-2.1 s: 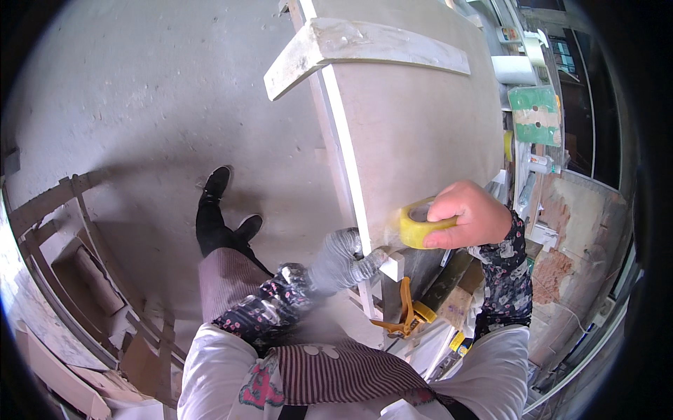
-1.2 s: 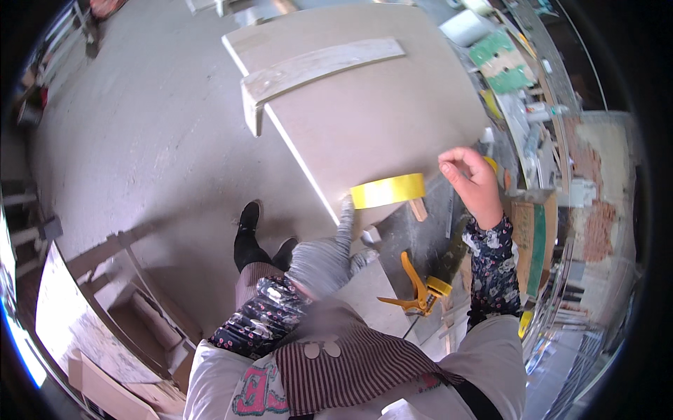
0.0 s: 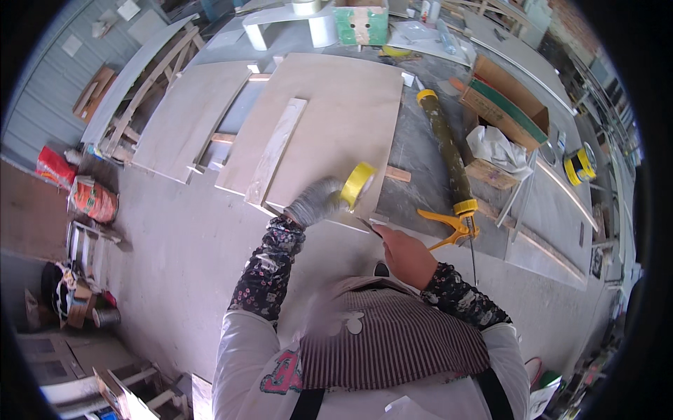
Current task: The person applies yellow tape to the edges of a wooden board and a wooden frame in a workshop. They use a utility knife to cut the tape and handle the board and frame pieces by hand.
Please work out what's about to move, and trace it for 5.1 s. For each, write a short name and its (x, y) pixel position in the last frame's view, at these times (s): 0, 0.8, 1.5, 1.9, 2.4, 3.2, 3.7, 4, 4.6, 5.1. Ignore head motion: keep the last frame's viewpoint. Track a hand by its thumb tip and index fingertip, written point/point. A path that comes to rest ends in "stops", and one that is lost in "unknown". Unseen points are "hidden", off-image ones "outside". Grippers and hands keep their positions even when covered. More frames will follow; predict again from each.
yellow tape roll: (357, 186) (363, 181) (336, 156) (340, 166) stops
utility knife: (371, 228) (364, 221) (400, 221) (427, 246) (426, 207) (425, 185) stops
small white block: (379, 220) (379, 220) (379, 220) (379, 220) (379, 220) (388, 235) (386, 214) (379, 233) (384, 223) (392, 212)
left hand: (347, 205)/(348, 194) (356, 200)/(356, 195) (324, 175)/(318, 161) (356, 241)/(350, 213) (346, 220)/(344, 199) (386, 226)/(381, 226) (385, 217)/(363, 197) (390, 236)/(373, 221) (385, 223)/(377, 209) (391, 209)/(385, 199)
right hand: (387, 246)/(379, 229) (383, 243)/(371, 225) (413, 237)/(403, 218) (434, 262)/(429, 244) (433, 217)/(431, 202) (390, 143)/(383, 124) (387, 124)/(377, 109) (389, 121)/(379, 105) (394, 112)/(382, 98) (398, 113)/(386, 100)

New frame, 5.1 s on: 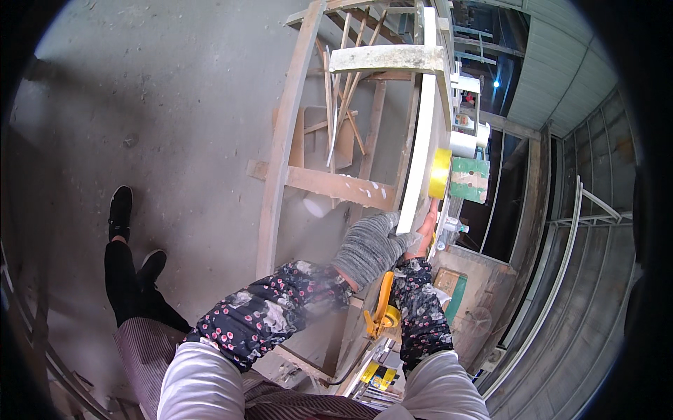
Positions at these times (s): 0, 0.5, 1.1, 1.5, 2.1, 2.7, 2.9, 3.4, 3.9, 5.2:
small white block: (411, 240) (411, 241) (412, 241) (412, 241) (412, 241) (399, 237) (398, 235) (393, 234) (405, 235) (405, 235)
bundle of metal strips: (366, 342) (366, 342) (366, 342) (366, 342) (366, 342) (366, 342) (366, 342) (366, 342) (366, 342) (352, 317)
left hand: (404, 237)/(402, 224) (407, 243)/(404, 223) (384, 239)/(384, 220) (386, 239)/(380, 216) (184, 306)/(169, 300) (154, 277)/(138, 282) (149, 273)/(131, 273) (145, 254)/(128, 252) (150, 239)/(135, 233) (184, 295)/(183, 295)
right hand: (433, 213)/(430, 199) (428, 215)/(429, 200) (425, 213)/(428, 200) (418, 210)/(422, 195) (390, 250)/(399, 225) (371, 234)/(375, 236) (368, 233)/(372, 233) (367, 231)/(374, 230) (367, 258)/(383, 246) (362, 312)/(359, 327)

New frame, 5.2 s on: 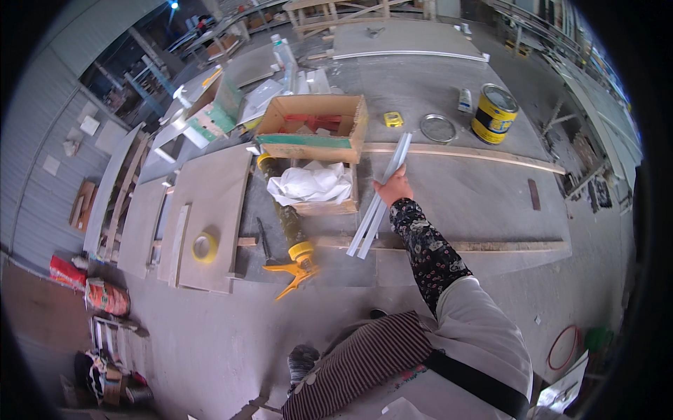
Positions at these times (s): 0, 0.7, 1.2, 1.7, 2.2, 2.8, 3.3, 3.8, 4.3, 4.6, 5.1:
bundle of metal strips: (381, 195) (400, 184) (268, 239) (247, 202) (239, 210) stops
cardboard box with green tape: (312, 128) (312, 128) (312, 128) (312, 128) (312, 128) (312, 128) (312, 128) (315, 127) (356, 80) (407, 63) (422, 66)
small cardboard box with white rag: (316, 188) (316, 188) (316, 188) (316, 188) (316, 188) (316, 188) (316, 188) (320, 188) (372, 146) (412, 115) (415, 107)
dusty brown wooden strip: (452, 246) (452, 246) (452, 246) (452, 246) (452, 246) (452, 246) (452, 246) (452, 246) (452, 246) (452, 246) (416, 250)
left hand: (311, 353)/(313, 352) (312, 348)/(313, 343) (311, 340)/(310, 338) (302, 358)/(306, 354) (304, 373)/(306, 372) (310, 365)/(310, 371) (308, 350)/(307, 346) (336, 303)/(339, 296) (302, 315)/(304, 309) (289, 325)/(287, 321) (379, 258)/(365, 238)
right hand: (376, 181)/(407, 166) (395, 184)/(394, 172) (347, 298)/(352, 299) (293, 234)/(297, 229) (259, 229)/(261, 215) (341, 279)/(336, 277) (359, 195)/(366, 192) (363, 196)/(362, 184) (400, 130)/(399, 134) (438, 117)/(442, 118) (445, 109)/(446, 108)

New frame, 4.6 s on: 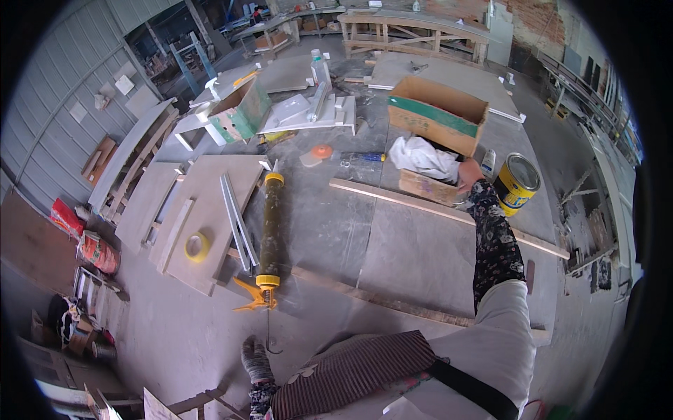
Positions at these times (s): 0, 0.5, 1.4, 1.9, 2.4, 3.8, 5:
yellow caulking gun: (270, 237) (270, 237) (270, 237) (270, 237) (270, 237) (277, 262) (238, 203)
cardboard box with green tape: (437, 113) (455, 116) stops
small cardboard box with white rag: (429, 169) (437, 157) stops
light wooden strip: (452, 212) (452, 212) (433, 205) (440, 209) (442, 201) stops
dusty brown wooden strip: (405, 307) (393, 299) (401, 301) (399, 310) (393, 302) stops
left hand: (257, 339)/(255, 335) (356, 303)/(348, 281) (357, 310)/(347, 304) (359, 313)/(352, 302) (273, 339)/(249, 333) (273, 339)/(272, 344) (195, 249)/(191, 250)
right hand: (457, 174)/(460, 176) (467, 164)/(469, 163) (429, 210)/(426, 197) (433, 212)/(431, 199) (407, 257)/(404, 249) (380, 296)/(375, 290) (392, 299)/(391, 291)

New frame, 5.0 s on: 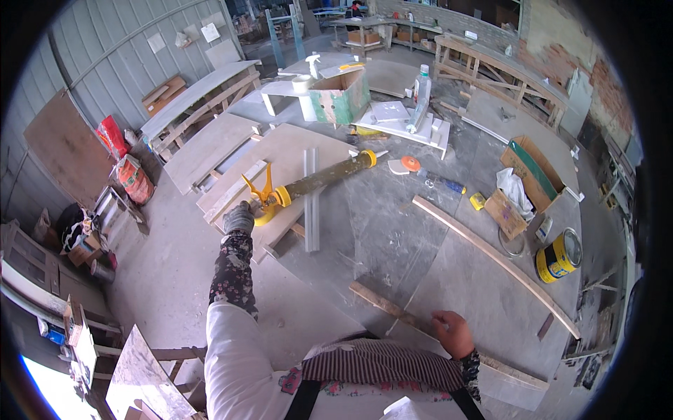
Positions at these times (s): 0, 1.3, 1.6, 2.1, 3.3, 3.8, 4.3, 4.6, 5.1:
left hand: (252, 211)/(247, 210) (192, 327)/(195, 336) (173, 310)/(175, 314) (164, 305)/(167, 311) (174, 183)/(173, 187) (204, 151)/(203, 154) (251, 94)/(251, 96) (255, 80)/(254, 82) (258, 67)/(257, 70)
right hand: (436, 323)/(436, 315) (207, 314)/(208, 311) (187, 298)/(192, 298) (145, 240)/(147, 242) (176, 139)/(180, 141) (210, 116)/(212, 119) (238, 89)/(241, 90) (264, 72)/(266, 72) (279, 65)/(280, 66)

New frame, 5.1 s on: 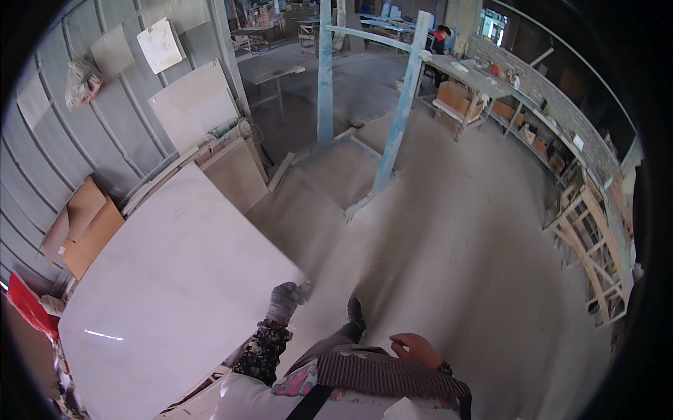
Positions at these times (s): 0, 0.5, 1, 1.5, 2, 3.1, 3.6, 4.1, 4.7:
rectangular white slab: (236, 176) (236, 176) (236, 176) (236, 176) (236, 176) (231, 180) (228, 188) (222, 132) (227, 107)
left hand: (302, 284)/(299, 297) (334, 217)/(338, 216) (302, 219)/(301, 215) (269, 206)/(268, 205) (221, 200)/(223, 200) (213, 212)/(208, 219) (238, 210)/(238, 217) (263, 182)/(268, 183) (231, 181)/(232, 181)
right hand: (393, 346)/(392, 338) (419, 248)/(418, 247) (371, 177)/(370, 179) (313, 163)/(314, 167) (263, 152)/(263, 154) (261, 163)/(264, 160) (245, 186)/(247, 185) (239, 113)/(242, 111) (257, 59)/(250, 60)

